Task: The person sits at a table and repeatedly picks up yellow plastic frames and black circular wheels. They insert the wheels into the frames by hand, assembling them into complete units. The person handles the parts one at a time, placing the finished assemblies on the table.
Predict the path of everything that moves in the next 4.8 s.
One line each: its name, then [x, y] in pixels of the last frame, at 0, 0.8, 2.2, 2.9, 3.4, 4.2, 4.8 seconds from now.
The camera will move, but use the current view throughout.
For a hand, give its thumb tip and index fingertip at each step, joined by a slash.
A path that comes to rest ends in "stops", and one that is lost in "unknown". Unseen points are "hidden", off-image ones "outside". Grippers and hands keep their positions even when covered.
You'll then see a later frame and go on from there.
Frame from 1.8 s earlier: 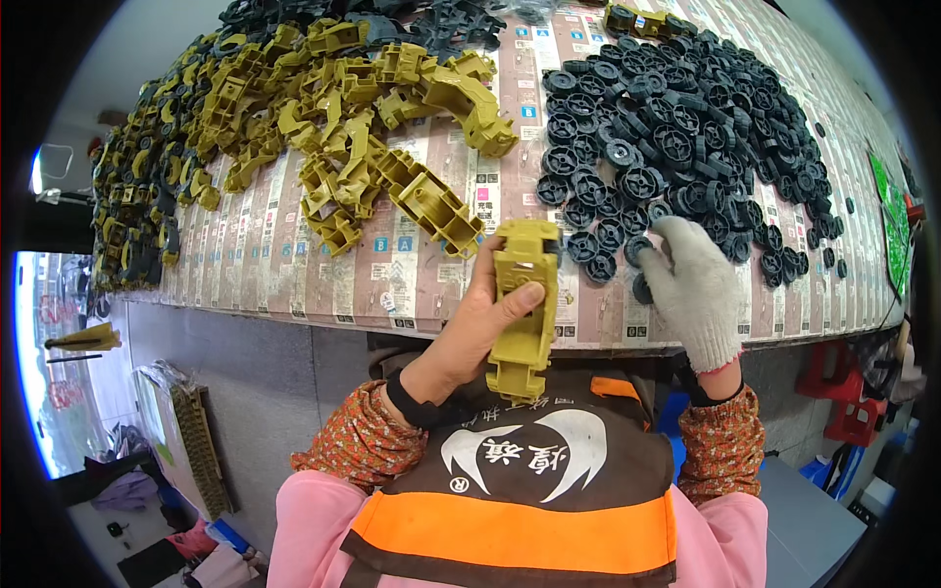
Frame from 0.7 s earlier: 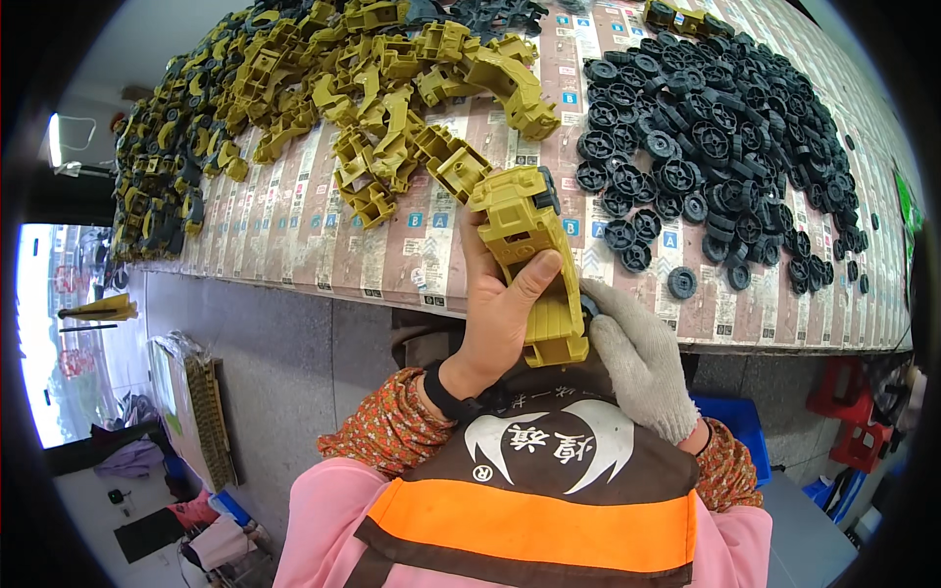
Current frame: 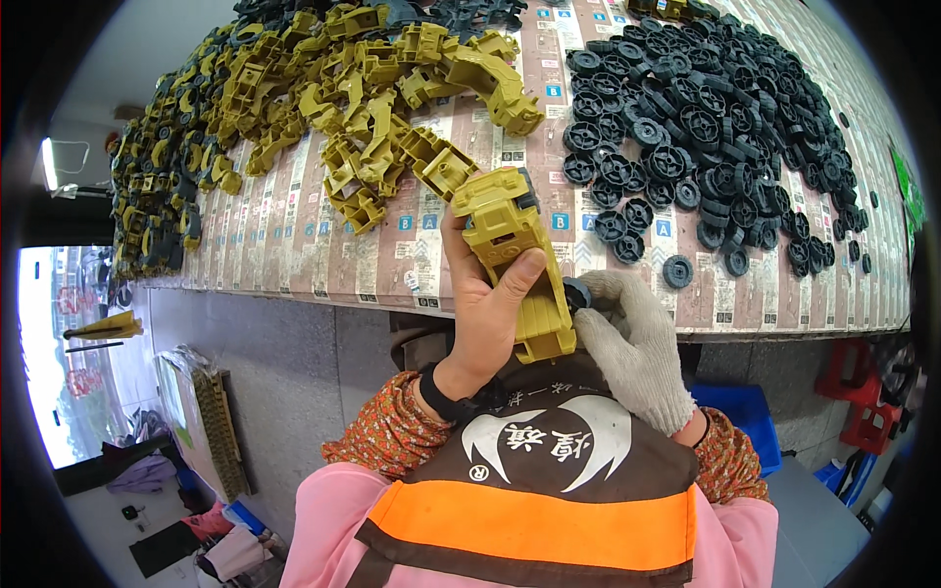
yellow plastic toy frame: [518, 265] [513, 264] [540, 271] [548, 303] [555, 303] [579, 311] [529, 274]
black plastic wheel: [676, 270] [676, 270] [668, 273] [598, 251] [602, 257] [570, 233] [547, 215]
black plastic wheel: [628, 247] [628, 247] [628, 247] [628, 247] [628, 247] [628, 247] [653, 235]
left hand: [537, 255]/[474, 194] [537, 257]/[474, 195] [527, 248]/[533, 215] [576, 294]/[539, 219] [591, 308]/[546, 223] [586, 335]/[571, 252] [534, 250]/[520, 215]
right hand: [584, 317]/[584, 286] [584, 335]/[579, 307] [654, 275]/[663, 279] [597, 267]/[596, 225] [603, 274]/[597, 233] [616, 325]/[610, 263] [652, 246]/[656, 208]

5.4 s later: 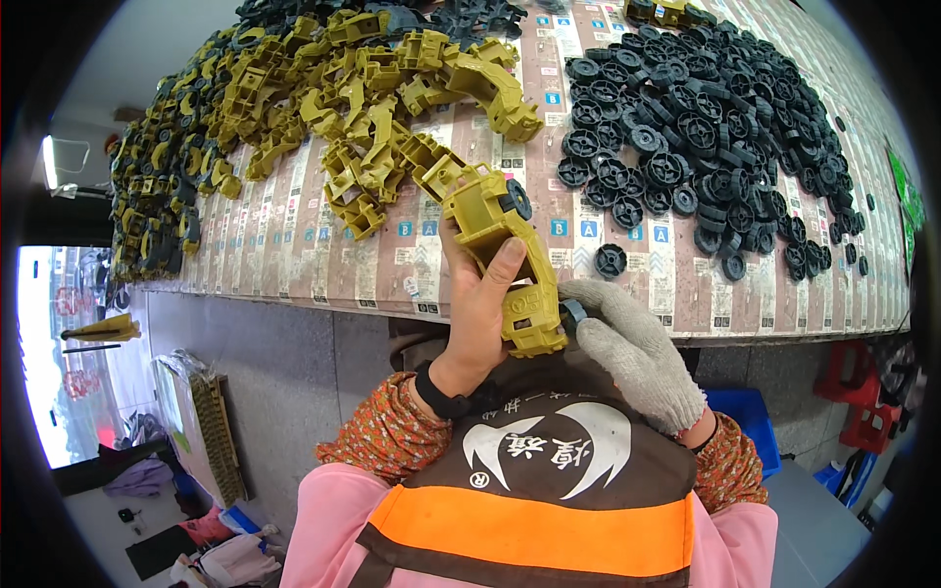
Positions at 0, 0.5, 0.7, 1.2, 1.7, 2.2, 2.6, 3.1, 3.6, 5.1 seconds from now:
yellow plastic toy frame: [510, 265] [517, 261] [524, 267] [574, 155] outside outside stops
yellow plastic toy frame: hidden hidden hidden [481, 77] [481, 77] [481, 77] [481, 77] [510, 50] [513, 53] [522, 267]
yellow plastic toy frame: [497, 91] [497, 91] [497, 91] [497, 91] [497, 91] [497, 91] [497, 91] [469, 105] hidden [454, 124]
left hand: [513, 238]/[499, 211] [533, 254]/[458, 192] [548, 274]/[444, 202] [565, 194]/[481, 105] [383, 199]/[377, 171] [391, 179]/[388, 150] [382, 195]/[379, 171] [388, 204]/[387, 178] [448, 169]/[435, 118] [510, 233]/[529, 214]
right hand: [585, 327]/[567, 290] [590, 325]/[580, 279] [581, 364]/[580, 274] [568, 228]/[577, 192] outside [521, 20]/[536, 18] [515, 72]/[500, 44] [514, 52]/[525, 19] [553, 79]/[564, 26] [702, 193]/[697, 171]

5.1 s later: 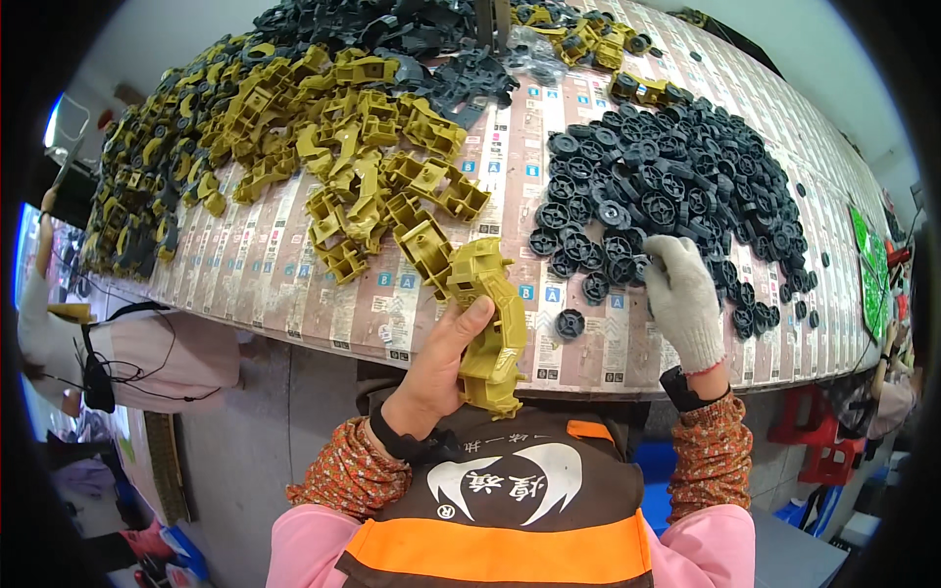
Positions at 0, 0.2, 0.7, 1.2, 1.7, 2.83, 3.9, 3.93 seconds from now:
yellow plastic toy frame: [491, 326] [499, 328] [512, 337] [524, 339] [533, 372] [488, 323] [579, 305] [580, 302]
black plastic wheel: [647, 266] [620, 271] [571, 288] [563, 304] [574, 319] [492, 256] hidden hidden
left hand: [486, 298]/[502, 280] [495, 298]/[511, 281] [517, 311]/[520, 291] [543, 346]/[517, 295] [554, 374]/[541, 333] [487, 295]/[497, 287] [580, 345]/[558, 292] [581, 348]/[560, 294]
right hand: [656, 267]/[654, 247] [629, 283]/[627, 257] [575, 298]/[576, 271] [564, 330]/[570, 287] [605, 345]/[594, 324] [582, 342]/[575, 316] [570, 386]/[567, 353] [572, 384]/[568, 354]

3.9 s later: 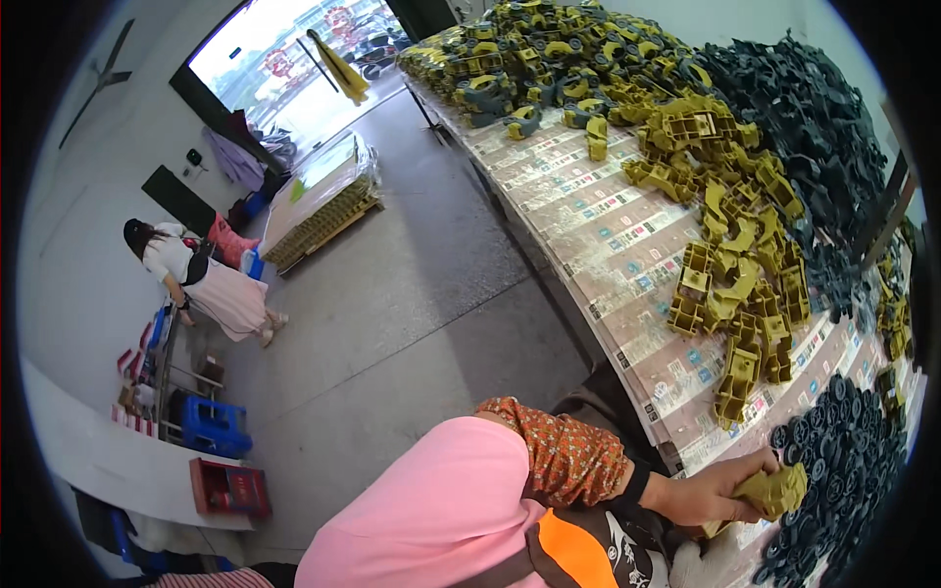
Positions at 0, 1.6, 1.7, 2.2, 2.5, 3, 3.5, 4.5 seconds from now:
yellow plastic toy frame: [765, 494] [693, 463] [691, 466] [700, 483] [700, 483] [695, 497] [702, 458] [713, 438]
black plastic wheel: hidden [741, 503] [750, 499] [752, 493] [752, 491] [753, 475] [753, 459] [767, 422]
black plastic wheel: hidden hidden hidden hidden hidden [795, 497] [798, 496] [727, 505]
left hand: [753, 521]/[776, 479] [737, 451]/[739, 427] [735, 459]/[740, 430] [731, 497]/[757, 435] [730, 500]/[756, 436] [695, 514]/[747, 465] [733, 472]/[755, 415] [747, 452]/[752, 389]
right hand: [695, 537]/[713, 517] [735, 504]/[748, 498] [742, 502]/[752, 492] [743, 502]/[765, 480] [737, 502]/[768, 477] [710, 527]/[752, 498] [788, 501]/[793, 497] [708, 522]/[738, 495]

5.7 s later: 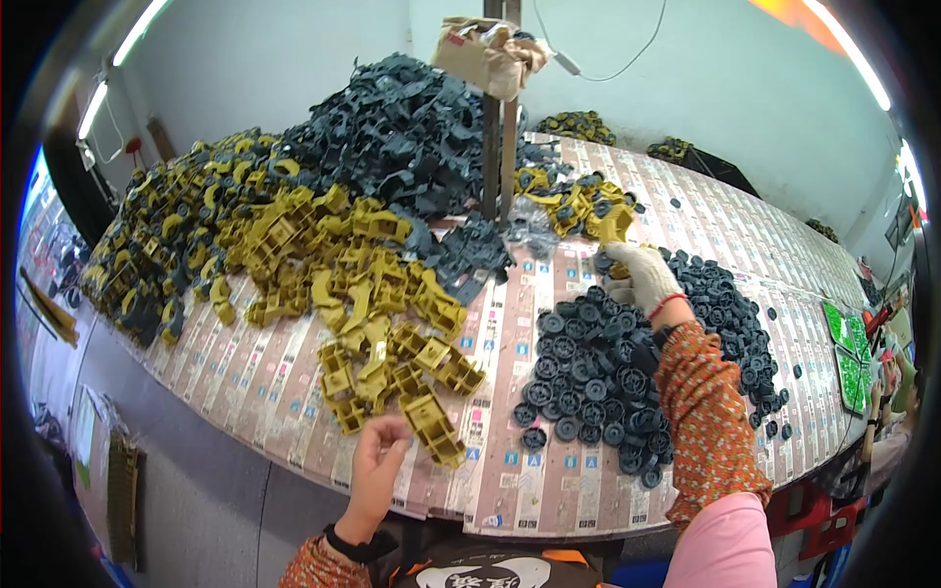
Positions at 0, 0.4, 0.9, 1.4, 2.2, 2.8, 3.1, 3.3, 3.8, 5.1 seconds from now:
yellow plastic toy frame: [615, 238] [570, 199] [580, 215] stops
yellow toy frame with wheels: [625, 255] [625, 255] [625, 255] [625, 255] [625, 255] [625, 255] [625, 255] [624, 260] [594, 238] hidden
left hand: [403, 445]/[400, 424] [409, 456]/[409, 446] [417, 439]/[413, 422] [417, 442]/[419, 435] [422, 496]/[426, 492] [416, 528]/[426, 519] [420, 513]/[423, 505] [418, 517]/[422, 507] [418, 502]/[414, 503] [418, 517]/[412, 512]
right hand: [606, 240]/[607, 255] [571, 221]/[577, 201] [641, 304]/[638, 293] [702, 377]/[700, 351] [671, 220]/[668, 214] [644, 213]/[645, 206] [661, 240]/[663, 238] [671, 265]/[672, 267] [642, 269]/[647, 261] [678, 200]/[682, 196]

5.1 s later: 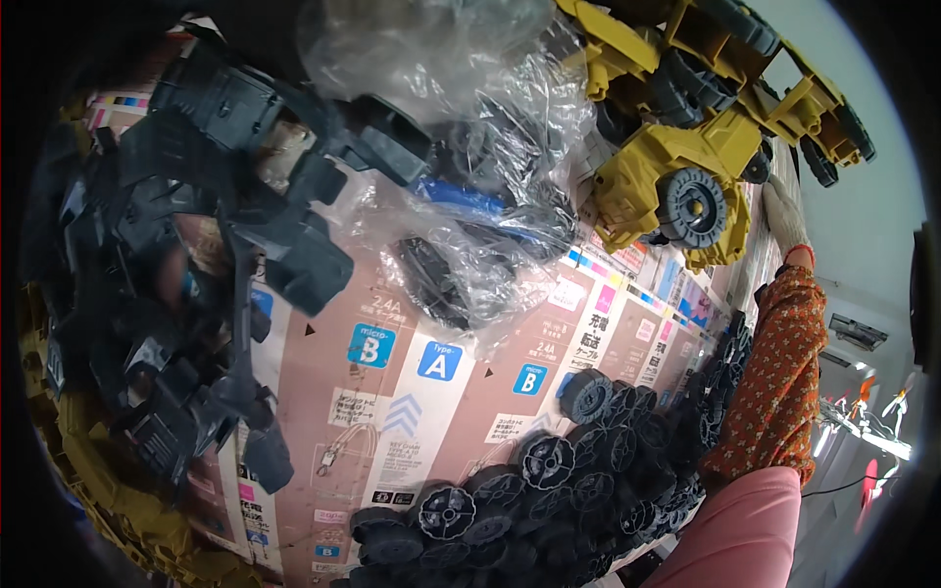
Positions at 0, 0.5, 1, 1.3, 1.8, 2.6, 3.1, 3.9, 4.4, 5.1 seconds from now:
yellow plastic toy frame: hidden hidden hidden hidden hidden hidden hidden [66, 354] [175, 562] outside
left hand: [248, 587]/[242, 585] [236, 577]/[230, 575] [230, 566]/[224, 566] [209, 537]/[206, 534] [188, 586]/[174, 564] outside outside/[239, 584] unknown
right hand: [767, 180]/[769, 170] [735, 312]/[738, 308] [667, 441]/[679, 410] [625, 518]/[645, 487] outside [386, 565]/[412, 575] [402, 575]/[411, 582] outside outside outside

